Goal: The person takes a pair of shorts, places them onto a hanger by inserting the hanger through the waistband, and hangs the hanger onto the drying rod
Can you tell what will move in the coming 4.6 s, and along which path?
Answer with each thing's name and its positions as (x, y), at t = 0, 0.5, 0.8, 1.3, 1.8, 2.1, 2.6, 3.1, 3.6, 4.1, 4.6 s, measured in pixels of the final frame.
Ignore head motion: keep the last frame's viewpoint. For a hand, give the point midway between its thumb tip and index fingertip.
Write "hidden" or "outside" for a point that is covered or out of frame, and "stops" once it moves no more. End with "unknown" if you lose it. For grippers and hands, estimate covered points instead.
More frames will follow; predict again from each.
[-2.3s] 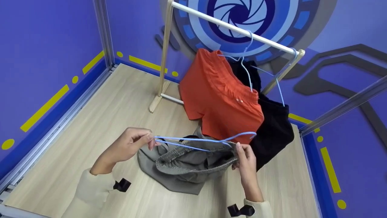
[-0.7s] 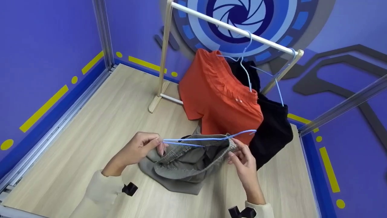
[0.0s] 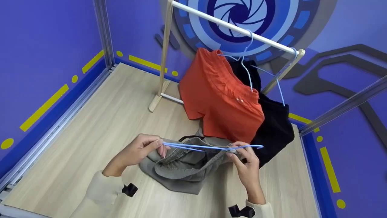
gray shorts: (187, 165) (187, 165) (188, 167) (190, 166) (190, 166) (191, 167) (192, 169) (192, 169) (192, 170) (194, 172) (197, 173)
light blue wire hanger: (215, 148) (216, 149) (220, 144) (224, 143) (229, 141) (232, 140) (231, 142) (226, 150) (218, 154) (216, 153) (219, 152)
right hand: (231, 154) (232, 157) (237, 155) (240, 154) (246, 153) (248, 152) (248, 155) (242, 159) (234, 161) (228, 159) (230, 157)

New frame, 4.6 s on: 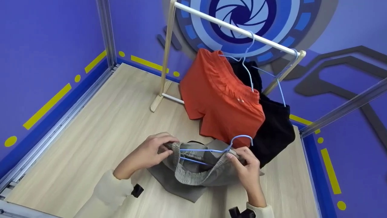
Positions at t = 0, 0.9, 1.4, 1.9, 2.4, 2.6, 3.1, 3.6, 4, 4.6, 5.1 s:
gray shorts: (197, 173) (198, 173) (199, 172) (199, 167) (200, 166) (199, 167) (194, 159) (186, 150) (181, 138) (178, 114) (180, 102)
light blue wire hanger: (220, 151) (224, 148) (220, 141) (216, 134) (216, 129) (216, 128) (199, 110) (185, 91) (174, 71) (159, 41) (170, 30)
left hand: (179, 149) (180, 148) (174, 144) (168, 140) (169, 140) (169, 142) (151, 135) (136, 125) (130, 116) (126, 100) (141, 82)
right hand: (231, 157) (237, 156) (248, 155) (263, 155) (267, 152) (266, 151) (256, 151) (244, 147) (216, 160) (217, 155) (215, 139)

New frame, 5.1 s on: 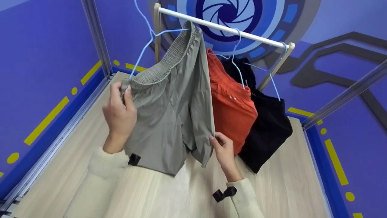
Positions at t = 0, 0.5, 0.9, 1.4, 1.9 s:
light blue wire hanger: (153, 36) (160, 30) (164, 31) (163, 42) hidden
left hand: (129, 90) (140, 75) (145, 70) (146, 75) unknown
right hand: (211, 139) (207, 127) stops

